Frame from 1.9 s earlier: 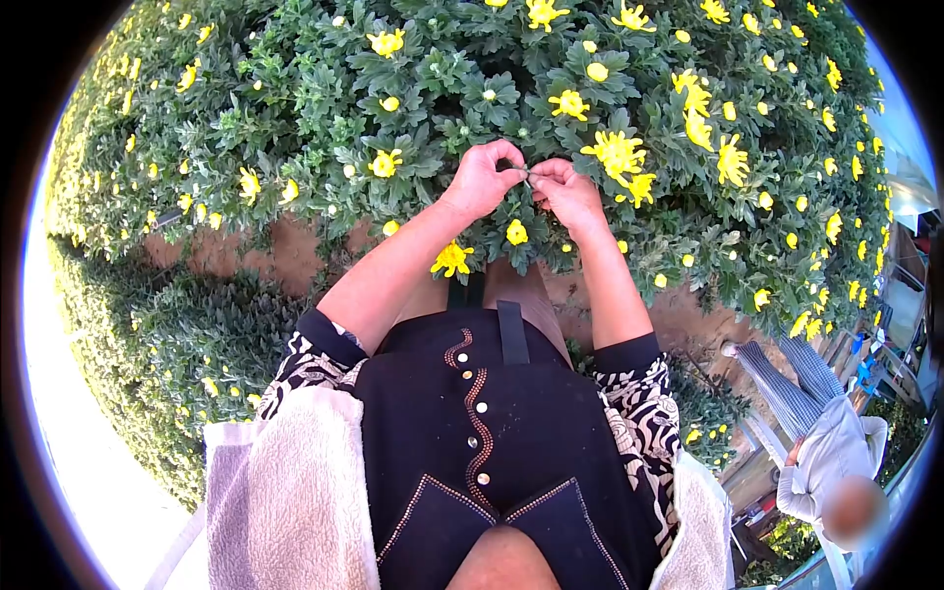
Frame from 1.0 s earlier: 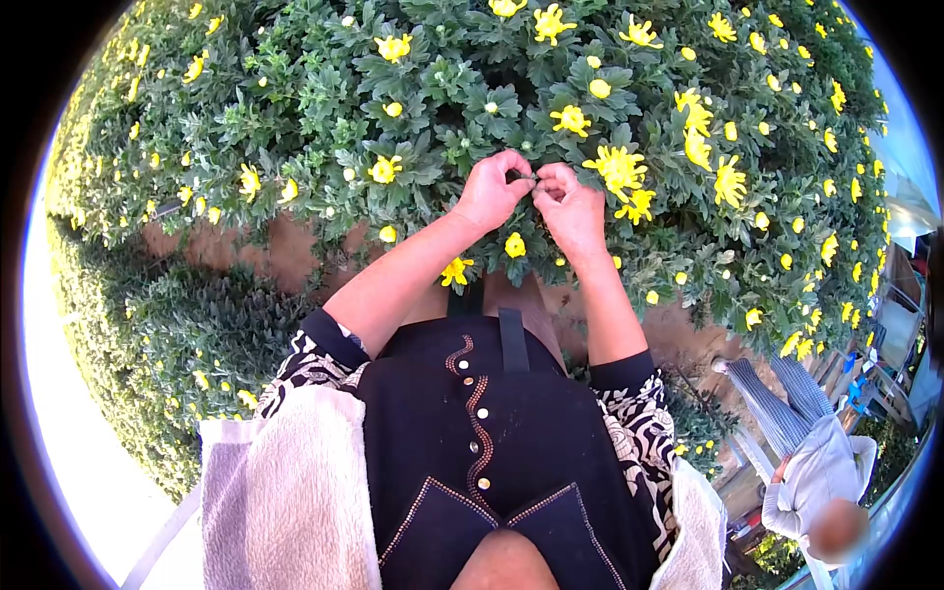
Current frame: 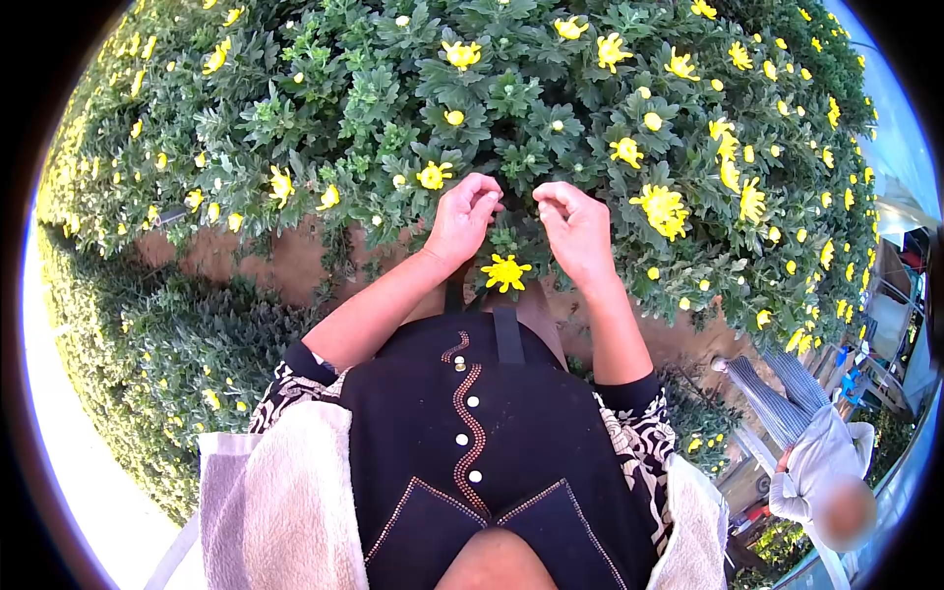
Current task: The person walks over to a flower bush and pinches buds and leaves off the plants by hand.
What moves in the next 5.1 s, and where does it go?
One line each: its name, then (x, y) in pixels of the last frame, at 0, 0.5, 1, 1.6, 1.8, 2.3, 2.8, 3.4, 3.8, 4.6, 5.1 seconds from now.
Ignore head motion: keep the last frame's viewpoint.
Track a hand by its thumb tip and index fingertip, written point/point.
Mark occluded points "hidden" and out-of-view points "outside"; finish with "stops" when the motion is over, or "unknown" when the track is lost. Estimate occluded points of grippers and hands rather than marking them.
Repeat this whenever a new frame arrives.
left hand: (496, 197)/(499, 195) (507, 168)/(503, 154) (479, 158)/(476, 150) (508, 175)/(512, 159) (502, 182)/(505, 171) (482, 240)/(492, 221) (519, 232)/(523, 228) (490, 203)/(481, 196) (498, 240)/(499, 231) (420, 301)/(421, 292) (367, 262)/(368, 258)
right hand: (548, 205)/(543, 193) (528, 171)/(529, 142) (528, 165)/(529, 154) (522, 157)/(525, 148) (545, 169)/(545, 165) (602, 229)/(606, 220) (522, 288)/(530, 268) (581, 300)/(587, 298) (627, 271)/(630, 268) (630, 275)/(629, 269) (479, 307)/(483, 302)

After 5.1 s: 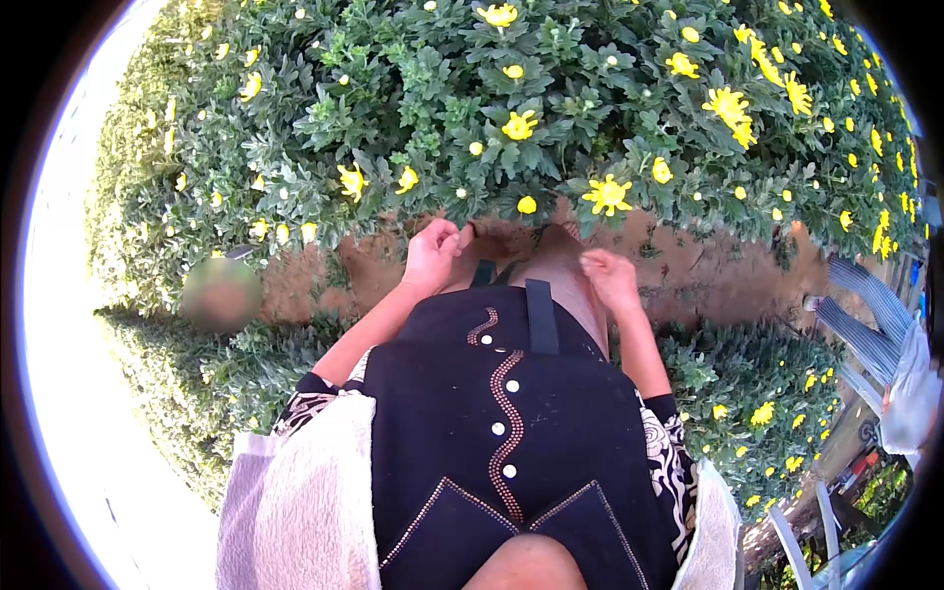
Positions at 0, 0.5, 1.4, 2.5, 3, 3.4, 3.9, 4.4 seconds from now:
stem with small yellow-green bud: (460, 193) (460, 193) (482, 212) (476, 209) (468, 219) (453, 199) stops
left hand: (457, 239)/(458, 236) (451, 205)/(455, 189) (456, 201)/(450, 195) (466, 207)/(483, 192) (466, 193)/(466, 188) (458, 215)/(465, 186) (446, 215)/(455, 189) (431, 158)/(418, 135)
right hand: (583, 263)/(584, 258) (482, 198)/(482, 193) (483, 215)/(486, 204) (480, 217)/(482, 204) (481, 232)/(476, 213) (476, 227)/(494, 195) (467, 185)/(470, 175) (438, 141)/(442, 124)

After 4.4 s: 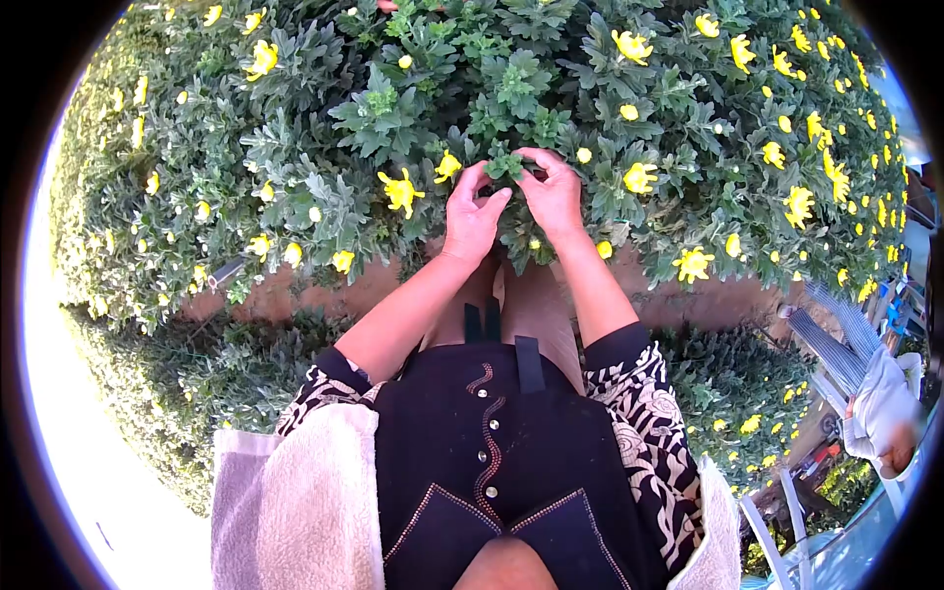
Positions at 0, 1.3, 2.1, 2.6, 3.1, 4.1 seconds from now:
left hand: (506, 193)/(490, 161) (500, 164)/(496, 164) (491, 177)/(486, 169) (527, 186)/(517, 191) (510, 198)/(502, 193) (506, 148)/(494, 149)
right hand: (514, 171)/(519, 151) (540, 186)/(541, 176) (559, 179)/(562, 170) (548, 177)/(549, 169) (557, 173)/(559, 165) (556, 114)/(568, 87)

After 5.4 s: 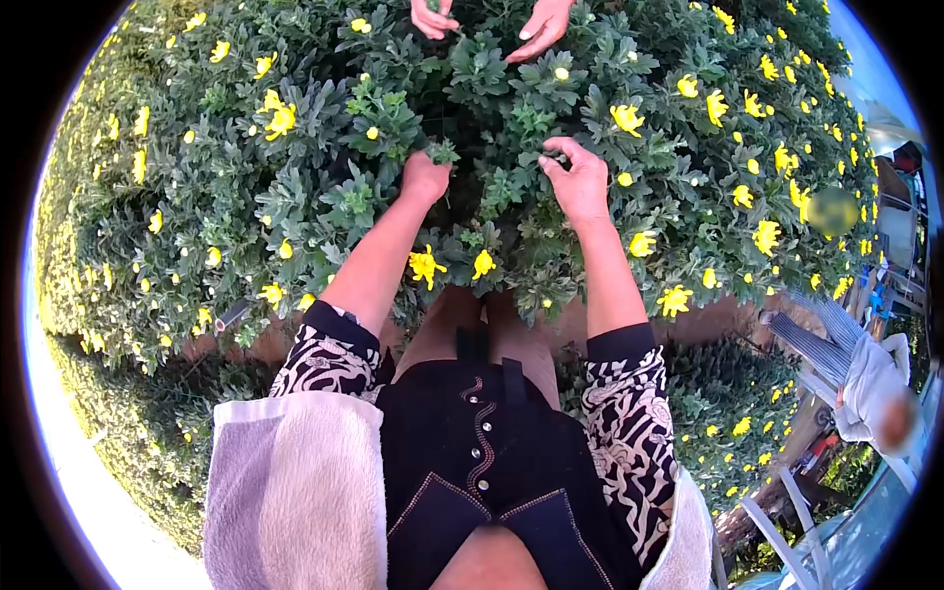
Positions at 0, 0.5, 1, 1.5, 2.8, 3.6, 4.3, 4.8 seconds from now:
leafy green chrysanthemum sprig: (441, 152) (453, 176) (461, 183) (462, 175) (464, 179) (467, 177) (431, 158) (458, 143)
left hand: (450, 162)/(438, 161) (472, 194)/(471, 179) (475, 198)/(467, 185) (480, 187)/(474, 176) (483, 192)/(477, 183) (484, 193)/(478, 189) (452, 162)/(445, 161) (480, 147)/(468, 135)
right hand: (544, 161)/(550, 143) (500, 204)/(505, 183) (483, 197)/(481, 185) (486, 183)/(486, 186) (490, 187)/(491, 183) (489, 196)/(491, 191) (485, 141)/(511, 133) (483, 144)/(482, 143)

